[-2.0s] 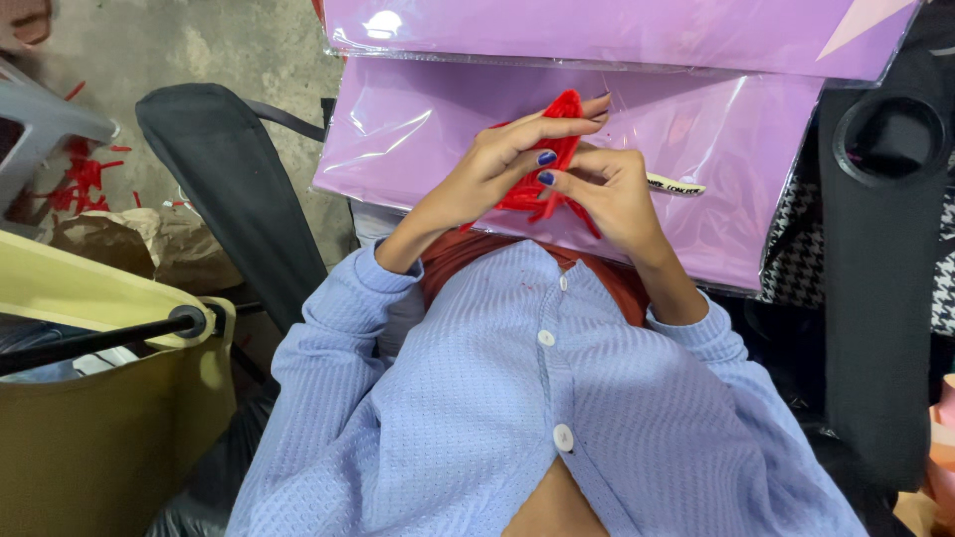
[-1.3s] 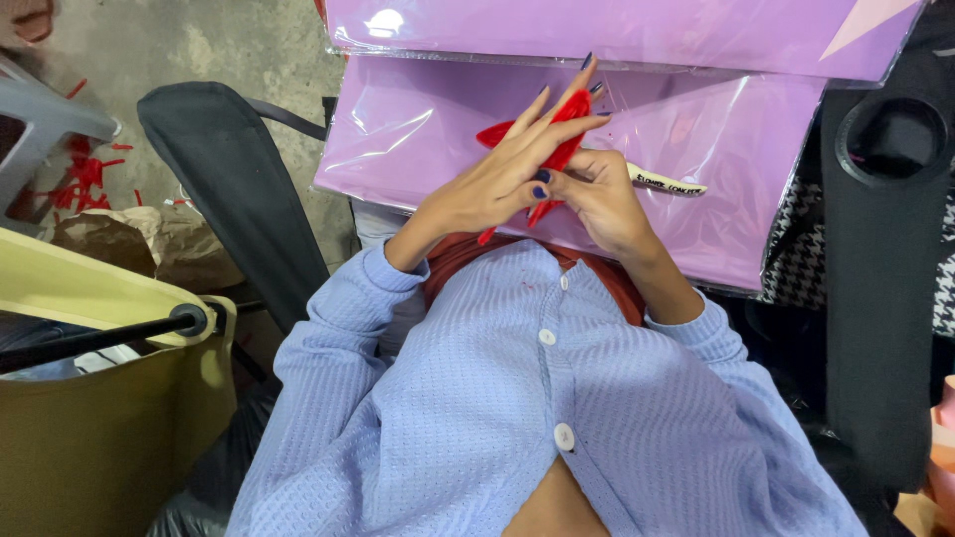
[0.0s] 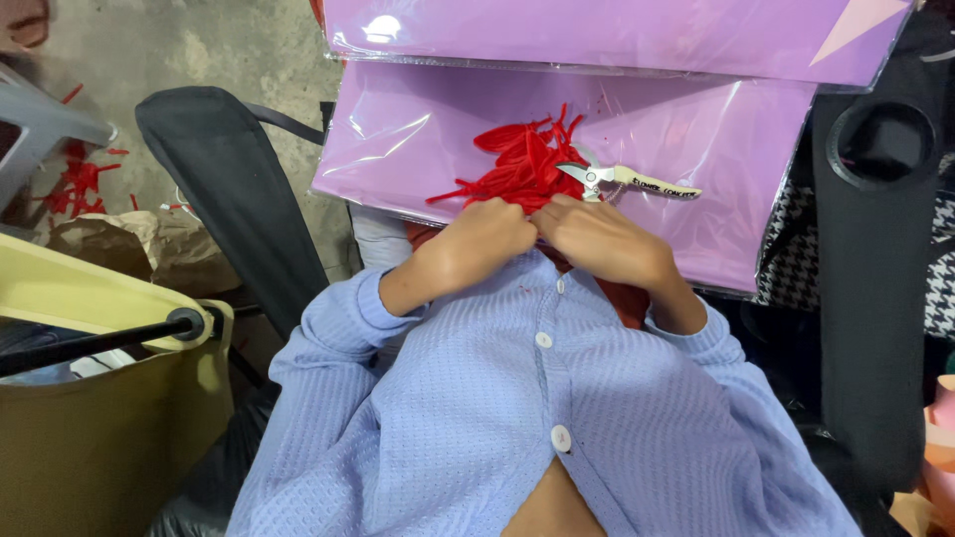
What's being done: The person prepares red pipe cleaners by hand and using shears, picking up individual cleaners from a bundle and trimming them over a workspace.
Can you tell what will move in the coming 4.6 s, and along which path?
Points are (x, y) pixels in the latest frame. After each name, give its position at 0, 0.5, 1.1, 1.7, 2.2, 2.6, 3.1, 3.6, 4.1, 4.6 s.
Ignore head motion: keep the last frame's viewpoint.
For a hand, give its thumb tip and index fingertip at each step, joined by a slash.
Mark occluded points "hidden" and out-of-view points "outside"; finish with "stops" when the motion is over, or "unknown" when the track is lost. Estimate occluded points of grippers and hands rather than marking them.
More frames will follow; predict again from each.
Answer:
red pipe cleaner petal: (556, 156) (565, 178) (568, 183) (572, 193) (568, 188) (566, 179) (562, 183) (571, 194) (573, 191) (585, 185)
left hand: (505, 236)/(510, 246) (551, 211)/(577, 213) (565, 221)/(598, 204) (564, 235)/(597, 223) (582, 213)/(601, 212) (564, 200)/(597, 196) (572, 218)/(591, 215) (570, 213)/(596, 228) (571, 215)/(593, 233) (568, 205)/(586, 229)
right hand: (554, 238)/(554, 239) (643, 185)/(649, 107) (597, 189)/(609, 180) (611, 195)/(611, 200) (603, 180)/(606, 184) (600, 180)/(606, 177) (595, 191)/(596, 195) (594, 186)/(606, 184) (576, 189)/(568, 170) (600, 160)/(604, 152)

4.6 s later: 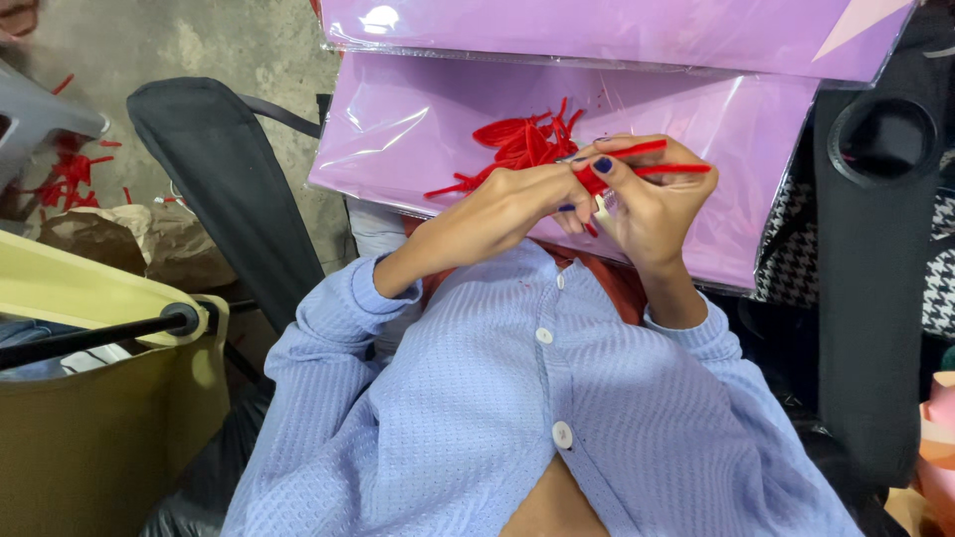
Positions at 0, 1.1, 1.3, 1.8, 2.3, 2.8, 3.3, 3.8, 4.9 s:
red pipe cleaner petal: (586, 179) (567, 174) (567, 183) (585, 229) (577, 187) (583, 213) (569, 186) (540, 153) (542, 167)
left hand: (570, 199)/(587, 224) (565, 190)/(590, 195) (571, 210)/(592, 210) (578, 242)/(583, 240) (572, 207)/(602, 218) (549, 211)/(577, 232) (559, 203)/(585, 218) (539, 162)/(558, 129) (548, 174)/(543, 168)
right hand: (601, 154)/(605, 146) (593, 169)/(604, 162) (595, 188)/(616, 129) (618, 231)/(579, 199) (608, 196)/(636, 188) (580, 204)/(578, 205) (588, 183)/(588, 176) (570, 162)/(569, 167) (572, 157)/(565, 157)

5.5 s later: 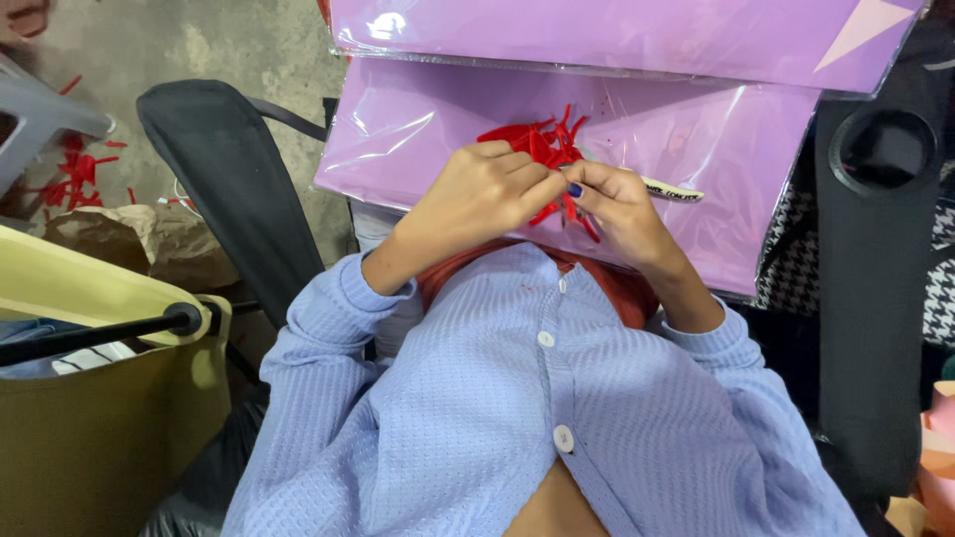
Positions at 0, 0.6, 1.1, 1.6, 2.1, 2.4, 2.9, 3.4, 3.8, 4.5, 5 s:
red pipe cleaner petal: (555, 173) (542, 188) (534, 187) (539, 203) (548, 214) (532, 177) (546, 189) (551, 187) (575, 150) (586, 168) (587, 143)
left hand: (557, 173)/(548, 182) (546, 195)/(553, 183) (562, 203)/(555, 207) (567, 217)/(561, 224) (548, 199)/(556, 195) (552, 192)/(550, 193) (569, 200)/(568, 201) (549, 179)/(552, 172) (577, 156)/(563, 125) (581, 168)/(588, 168) (569, 157)/(579, 148)
right hand: (567, 189)/(560, 203) (569, 190)/(567, 193) (581, 172)/(579, 180) (577, 198)/(578, 199) (563, 217)/(566, 238) (576, 187)/(575, 186) (590, 176)/(594, 177) (565, 194)/(563, 212) (538, 186)/(547, 180) (595, 169)/(607, 161) (588, 156)/(597, 121)

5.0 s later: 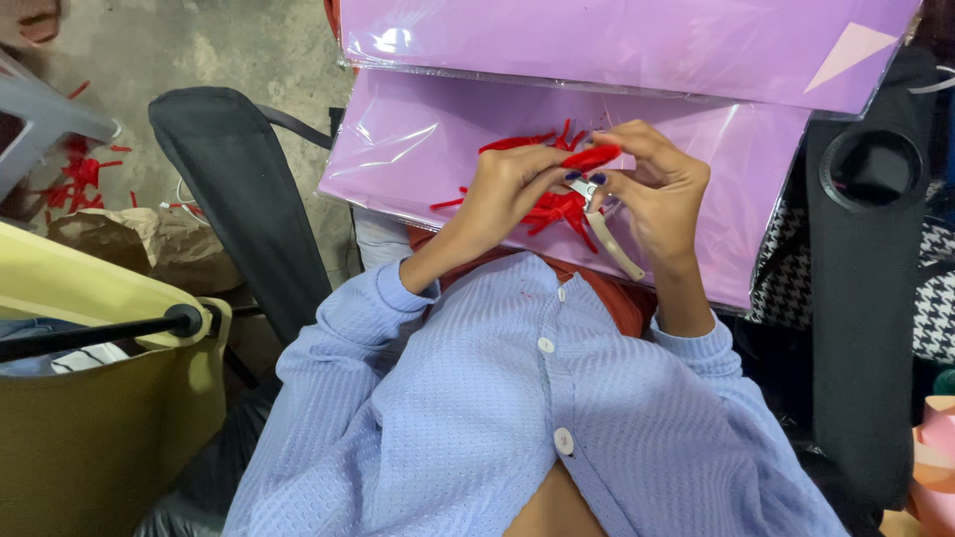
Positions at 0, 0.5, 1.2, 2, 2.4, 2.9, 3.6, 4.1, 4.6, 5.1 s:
red pipe cleaner petal: (586, 158) (588, 168) (625, 189) (585, 148) hidden hidden hidden hidden hidden hidden
plastic-wrapped purple paper pack: (564, 185) (564, 185) (564, 185) (564, 185) (557, 179) (559, 174) stops
left hand: (569, 171)/(579, 162) (571, 168)/(580, 149) (609, 215)/(610, 202) (573, 175)/(571, 170) (446, 90)/(414, 86) (366, 59)/(360, 59) (343, 108)/(316, 126) (343, 110)/(315, 127) (344, 103)/(331, 118) (330, 60)/(282, 11)
right hand: (587, 170)/(596, 137) (613, 169)/(613, 157) (660, 150)/(655, 174) (629, 141)/(623, 150) (751, 122)/(743, 112) (771, 126)/(787, 131) (771, 125)/(784, 128) (768, 124)/(783, 129) (778, 126)/(788, 129) (771, 124)/(776, 123)

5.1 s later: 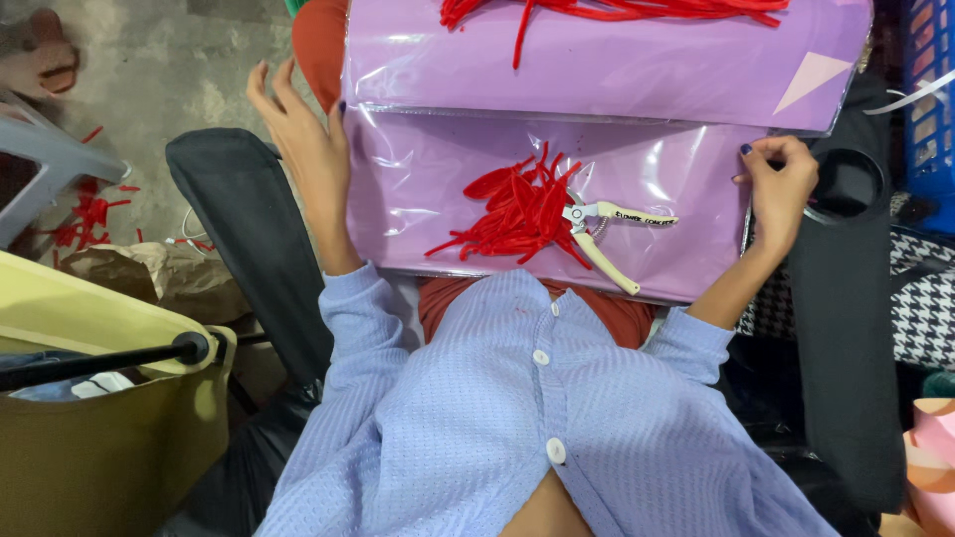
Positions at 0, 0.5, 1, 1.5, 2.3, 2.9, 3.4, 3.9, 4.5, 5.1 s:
red pipe cleaner: (525, 22) (525, 22) (544, 2) (539, 23) (561, 103) (616, 180) (571, 191) (569, 191) (500, 160) (508, 157)
left hand: (335, 102)/(293, 61) (503, 94)/(527, 50) (513, 71)/(517, 56) (515, 86)/(520, 91) (587, 195)/(579, 206) (578, 285)/(581, 288) (557, 188)/(568, 174) (564, 192)/(574, 178) (439, 125)/(440, 136) (438, 133)/(453, 142)
right hand: (746, 147)/(750, 146) (767, 144)/(767, 137) (561, 173)/(556, 164) (546, 170)/(539, 173) (593, 137)/(552, 120) (625, 126)/(605, 99) (571, 184)/(572, 211) (553, 204)/(571, 236) (542, 199)/(563, 191) (534, 195)/(552, 156)

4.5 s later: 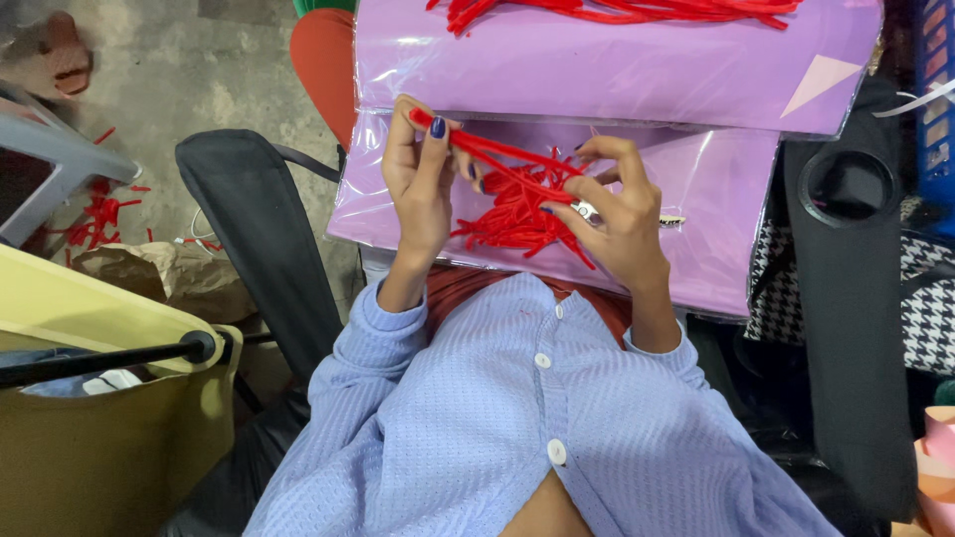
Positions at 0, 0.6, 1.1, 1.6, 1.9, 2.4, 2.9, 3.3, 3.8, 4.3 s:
red pipe cleaner: (498, 157) (498, 157) (499, 164) (493, 166) (495, 134) (514, 154) (532, 174) (466, 186) (473, 184) (450, 199)
red pipe cleaner: hidden hidden hidden hidden hidden hidden (641, 108) (606, 134) (585, 178) (586, 199)
left hand: (440, 124)/(442, 135) (440, 132)/(455, 141) (446, 145)/(463, 149) (450, 150)/(470, 154) (457, 86)/(473, 88) outside (515, 136)/(556, 117) (480, 138)/(489, 133) (478, 125)/(476, 125) (432, 127)/(440, 86)
right hand: (544, 198)/(566, 191) (536, 195)/(554, 155) (554, 182)/(563, 150) (547, 180)/(542, 175) (547, 179)/(548, 162) (545, 182)/(535, 174) (669, 146)/(709, 89) (636, 190)/(621, 180) (675, 167)/(633, 142) (711, 152)/(647, 133)

